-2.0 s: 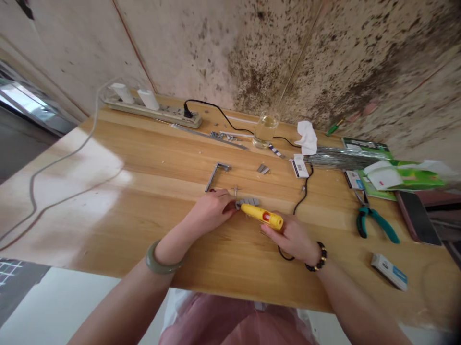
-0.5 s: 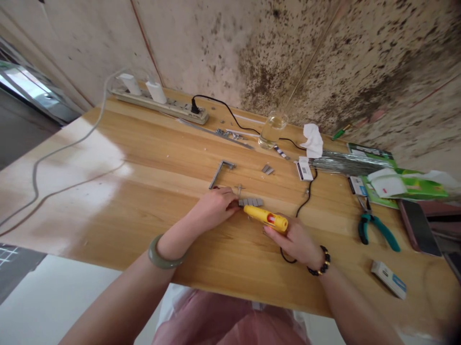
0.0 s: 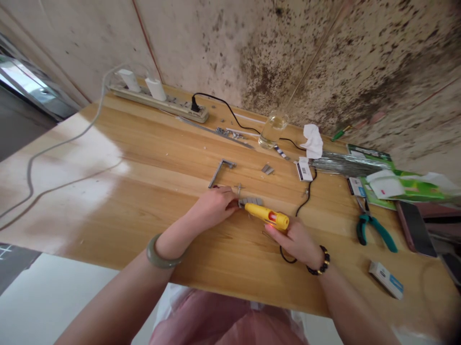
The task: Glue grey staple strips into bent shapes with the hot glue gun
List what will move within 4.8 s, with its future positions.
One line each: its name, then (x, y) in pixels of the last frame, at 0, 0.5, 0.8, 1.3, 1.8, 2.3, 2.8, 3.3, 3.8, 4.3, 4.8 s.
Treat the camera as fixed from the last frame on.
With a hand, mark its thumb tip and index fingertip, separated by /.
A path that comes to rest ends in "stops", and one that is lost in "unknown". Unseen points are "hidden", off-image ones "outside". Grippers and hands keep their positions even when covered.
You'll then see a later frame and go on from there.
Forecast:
right hand: (267, 225)/(267, 228) (267, 225)/(269, 230) (267, 225)/(265, 227) (268, 224)/(266, 226) (268, 225)/(265, 228) (268, 223)/(265, 223) (267, 222)/(265, 222) (266, 223)/(264, 223) (265, 222)/(262, 221) (266, 221)/(261, 218) (270, 223)/(264, 218)

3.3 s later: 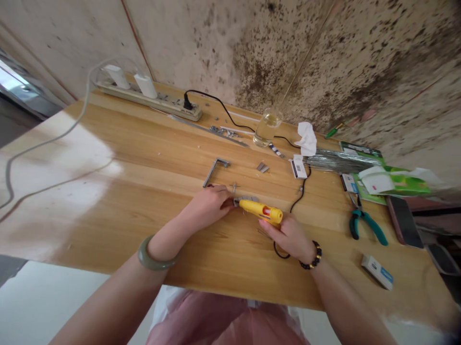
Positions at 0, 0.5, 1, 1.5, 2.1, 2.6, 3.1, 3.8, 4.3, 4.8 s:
yellow hot glue gun: (263, 212) (261, 210) (259, 210) (258, 208) (280, 185) (284, 186) (284, 191) stops
L-shaped grey staple strip: (212, 169) (212, 169) (212, 169) (212, 169) (212, 169) (212, 161) (246, 178) (250, 191) stops
left hand: (232, 204)/(234, 201) (233, 204)/(234, 201) (231, 203)/(232, 202) (230, 202)/(232, 202) (214, 177)/(209, 176) (206, 175)/(204, 177) (235, 196)/(234, 195) (233, 208)/(231, 197) (233, 204)/(233, 200) (233, 204)/(234, 200)
right hand: (261, 221)/(260, 221) (260, 220)/(258, 220) (261, 220)/(256, 216) (265, 221)/(259, 216) (288, 200)/(291, 184) (289, 199)/(291, 187) (252, 210)/(246, 200) (245, 200)/(240, 195) (241, 202)/(236, 197) (240, 201)/(234, 198)

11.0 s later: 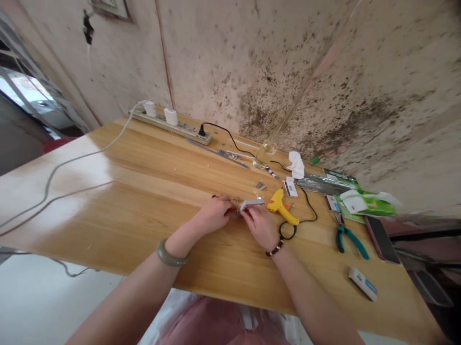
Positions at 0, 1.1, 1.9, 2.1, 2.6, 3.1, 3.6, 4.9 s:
right hand: (242, 212)/(239, 211) (243, 213)/(239, 210) (244, 214)/(242, 210) (243, 221)/(244, 207) (246, 218)/(245, 208) (246, 215)/(248, 206) (258, 208)/(252, 193) (251, 205)/(251, 208)

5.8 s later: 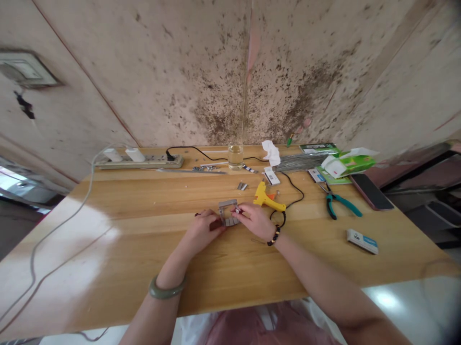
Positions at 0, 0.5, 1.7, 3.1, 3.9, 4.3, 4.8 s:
L-shaped grey staple strip: (224, 205) (224, 205) (224, 210) (161, 210) stops
flat tapered grey staple panel: (230, 221) (230, 221) (230, 222) (180, 219) stops
left hand: (223, 227)/(224, 224) (223, 227)/(224, 223) (223, 226)/(223, 224) (173, 226)/(171, 221) (171, 227)/(168, 221) (166, 234)/(164, 232) (232, 211)/(233, 209)

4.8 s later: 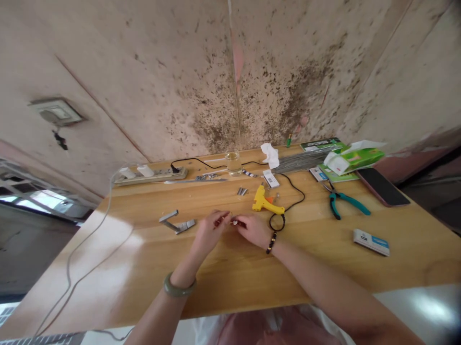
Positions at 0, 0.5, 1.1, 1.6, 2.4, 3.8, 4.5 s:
left hand: (230, 218)/(232, 215) (228, 217)/(230, 221) (229, 218)/(232, 225) (229, 218)/(229, 223) (226, 216)/(226, 215) (232, 223)/(233, 225) (232, 224)/(234, 225)
right hand: (235, 224)/(230, 224) (232, 224)/(228, 225) (234, 218)/(232, 221) (237, 216)/(233, 214) (236, 214)/(235, 208) (234, 222)/(227, 221) (233, 222)/(229, 218)

